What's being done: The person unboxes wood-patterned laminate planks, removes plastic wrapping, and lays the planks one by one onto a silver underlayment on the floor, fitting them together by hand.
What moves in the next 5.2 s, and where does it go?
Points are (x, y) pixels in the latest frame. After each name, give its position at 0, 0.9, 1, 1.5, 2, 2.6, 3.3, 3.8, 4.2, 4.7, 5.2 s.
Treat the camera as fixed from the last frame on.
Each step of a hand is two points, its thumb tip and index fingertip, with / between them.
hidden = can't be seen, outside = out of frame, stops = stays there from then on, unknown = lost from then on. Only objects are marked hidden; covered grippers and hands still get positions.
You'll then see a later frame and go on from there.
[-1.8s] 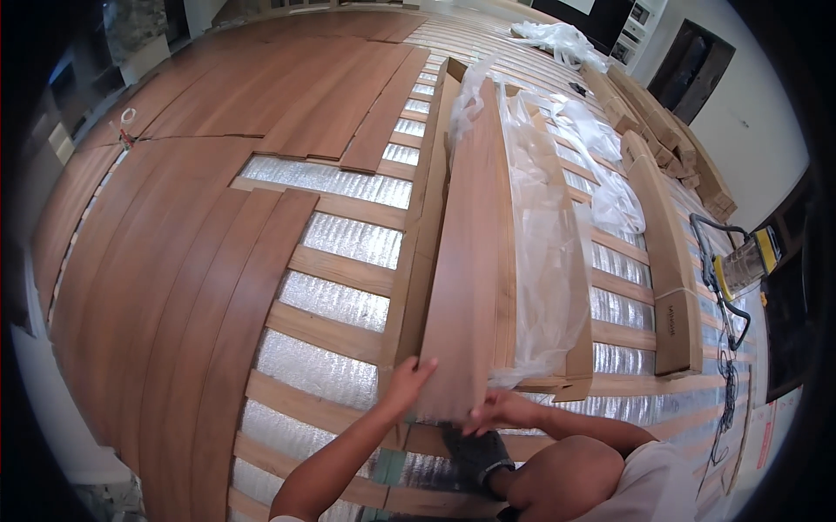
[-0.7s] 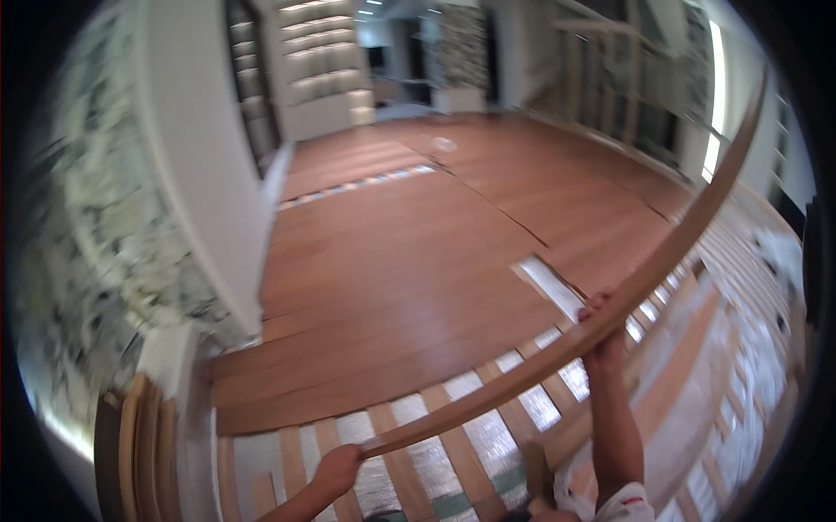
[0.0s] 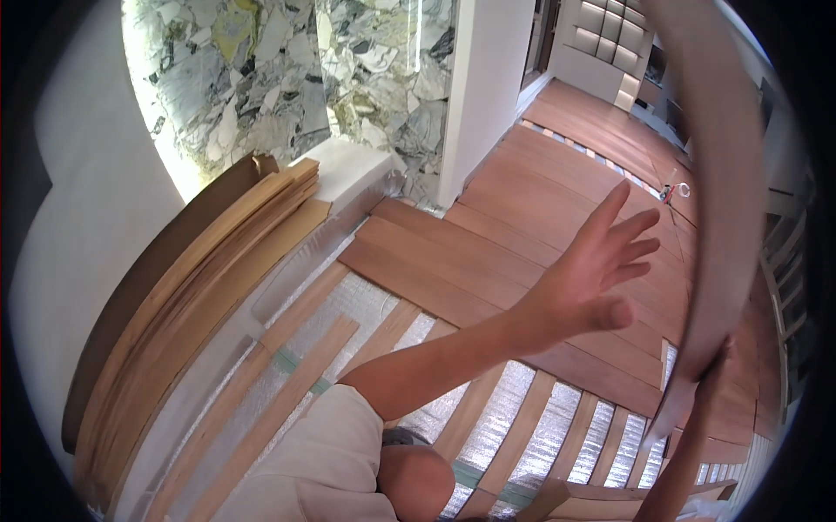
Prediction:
wood-patterned laminate plank: (721, 222) (487, 332) (486, 335) (478, 375) (491, 390) (516, 391) (486, 372) (564, 399) stops
left hand: (636, 295)/(636, 195) (485, 355)/(488, 358) (485, 357)/(488, 360) (443, 365)/(445, 370) (400, 347)/(401, 357) (402, 339)/(398, 353) (414, 340)/(411, 355) (407, 421)/(399, 426) (414, 428)/(407, 428) (505, 450)/(516, 437) (563, 501)/(553, 504)
right hand: (731, 342)/(720, 333) (588, 381)/(595, 395) (587, 380)/(594, 394) (548, 388)/(559, 397) (526, 372)/(529, 376) (574, 425)/(562, 434) (572, 422)/(567, 433) outside outside outside outside

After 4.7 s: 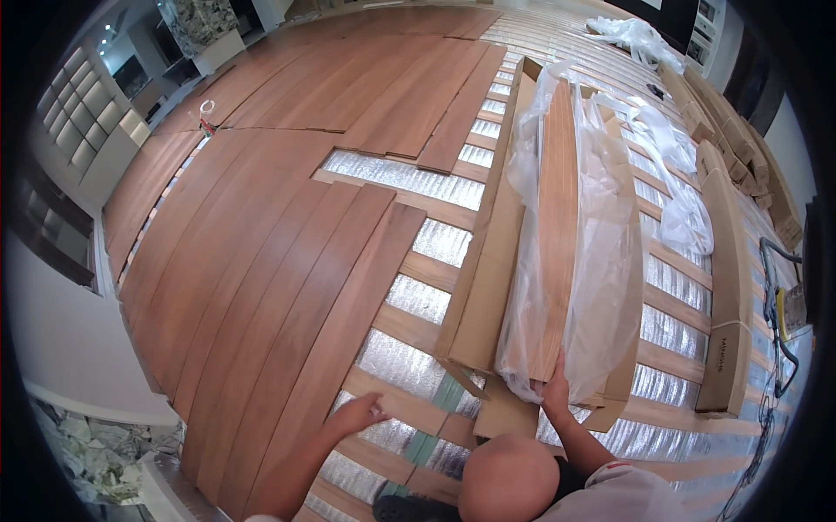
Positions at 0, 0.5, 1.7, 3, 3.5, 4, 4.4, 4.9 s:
wood-patterned laminate plank: (558, 222) (558, 222) (587, 219) (581, 217) (567, 228) (570, 230) (572, 219) (576, 210)
open cardboard box: (549, 248) (557, 243) (583, 243) stops
clear plastic wrapping: (575, 241) (579, 238) (608, 234) (608, 234) (615, 241) (622, 238) stops
left hand: (389, 417)/(380, 397) (465, 342)/(473, 341) (496, 375)/(494, 365) (464, 380)/(462, 374) (484, 375)/(485, 369) (540, 389)/(544, 368) (563, 361)/(558, 350) (571, 365)/(565, 344)
right hand: (532, 380)/(562, 349) (537, 388)/(544, 375) (601, 369)/(629, 342) (577, 371)/(611, 345) (601, 357)/(622, 330) (568, 359)/(586, 361) (585, 362)/(591, 365) (615, 343)/(612, 344)

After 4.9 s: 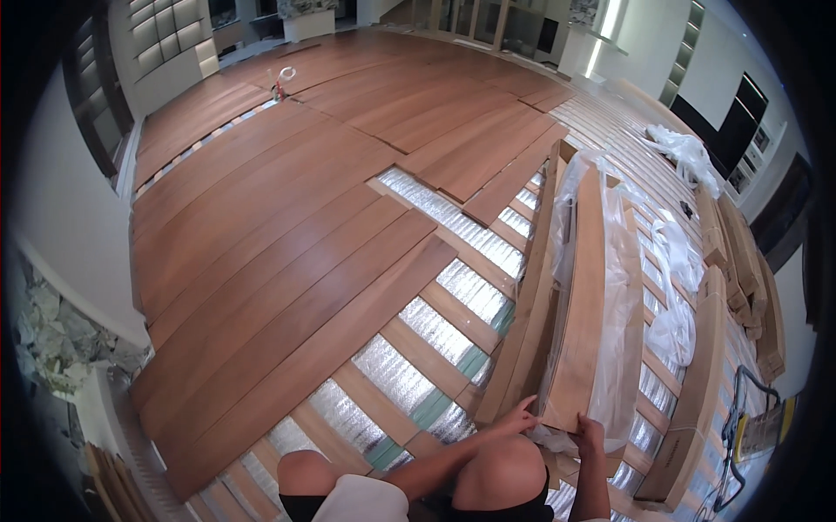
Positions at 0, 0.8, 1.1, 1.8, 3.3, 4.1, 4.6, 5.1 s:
wood-patterned laminate plank: (585, 294) (543, 293) (525, 285) (479, 337) (274, 337) (337, 426) (343, 409) (346, 398)
left hand: (540, 420)/(539, 402) (465, 397)/(470, 382) (404, 398)/(414, 381) (311, 471)/(309, 443) (257, 412)/(258, 392) (269, 500)/(276, 495) (261, 493)/(268, 489) (257, 484)/(276, 491)
right hand: (582, 414)/(578, 415) (482, 411)/(473, 414) (510, 335)/(494, 346) (523, 321)/(510, 315) (431, 221)/(450, 214) (324, 397)/(343, 388) (393, 348)/(403, 350) (418, 339)/(422, 360)

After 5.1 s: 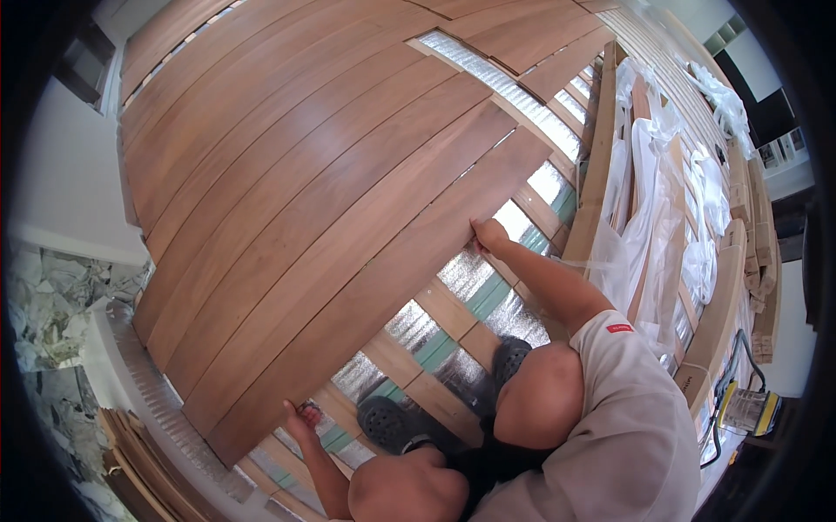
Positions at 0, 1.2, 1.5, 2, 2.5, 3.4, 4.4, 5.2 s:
wood-patterned laminate plank: (385, 284) (439, 224) stops
wood-patterned laminate plank: hidden (657, 272) (657, 272) (657, 272) (657, 272) (672, 225) (588, 319) (695, 184)
open cardboard box: (634, 209) (637, 242) (661, 234) stops
clear plastic wrapping: (647, 215) (636, 245) (627, 231) (627, 231) (644, 243) (675, 263) stops
white foam strip: (643, 189) (643, 189) (643, 189) (653, 213) (707, 276) (697, 243) stops
left hand: (284, 400)/(305, 404) (327, 336)/(309, 317) (327, 334)/(310, 315) (561, 302)/(550, 284) (585, 309)/(580, 306) (593, 310)/(583, 310) (353, 489)/(339, 491) (400, 517)/(346, 501)
right hand: (472, 215)/(476, 239) (637, 359)/(637, 361) (623, 297)/(630, 284) (638, 304)/(633, 299) (709, 350)/(712, 342) (626, 330)/(622, 318) (605, 192)/(582, 188) (779, 174)/(772, 168)

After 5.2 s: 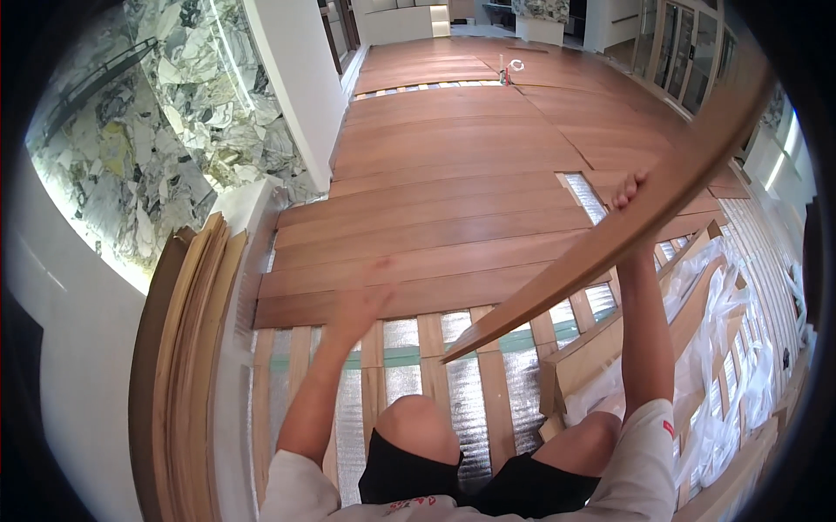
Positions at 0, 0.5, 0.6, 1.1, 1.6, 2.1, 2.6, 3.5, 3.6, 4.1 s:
wood-patterned laminate plank: (627, 224) (478, 225) (500, 265) (488, 318) (442, 349) (422, 358) (445, 328) (460, 322) (483, 318) (516, 324)
wood-patterned laminate plank: (692, 307) (692, 307) (692, 307) (692, 307) (692, 307) (692, 307) (692, 307) (692, 307) (692, 307) (670, 349)
left hand: (397, 289)/(388, 260) (269, 236)/(243, 202) (330, 325)/(296, 277) (392, 364)/(390, 344) (405, 389)/(411, 381) (452, 370)/(459, 362) (388, 353)/(390, 349) (370, 350)/(373, 363) (373, 349)/(375, 363) (403, 352)/(399, 363)
right hand: (650, 182)/(641, 180) (532, 190)/(536, 204) (507, 213)/(525, 224) (479, 288)/(494, 294) (485, 325)/(493, 327) (560, 327)/(567, 330) (507, 331)/(505, 332) (498, 332)/(503, 335) (535, 326)/(540, 327) (585, 438)/(606, 437)

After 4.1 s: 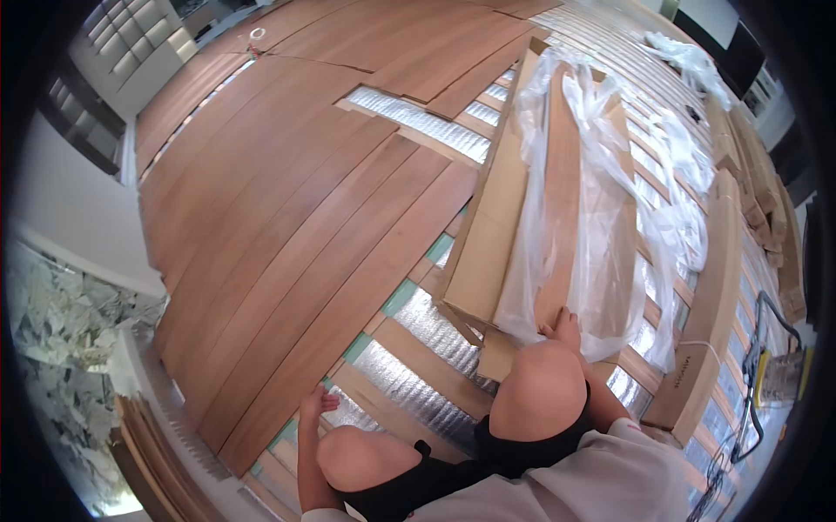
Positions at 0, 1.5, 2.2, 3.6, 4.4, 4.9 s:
wood-patterned laminate plank: (562, 202) (577, 200) (510, 187) (488, 255) (415, 64) (206, 388)
left hand: (320, 382)/(327, 391) (537, 268)/(538, 280) (462, 328)/(462, 302) (352, 410)/(313, 419) (38, 242)/(93, 142) outside/(125, 501)
right hand: (544, 326)/(564, 309) (608, 310)/(597, 299) (530, 233)/(513, 235) (542, 204)/(518, 201) (505, 9)/outside (229, 293)/(255, 232)

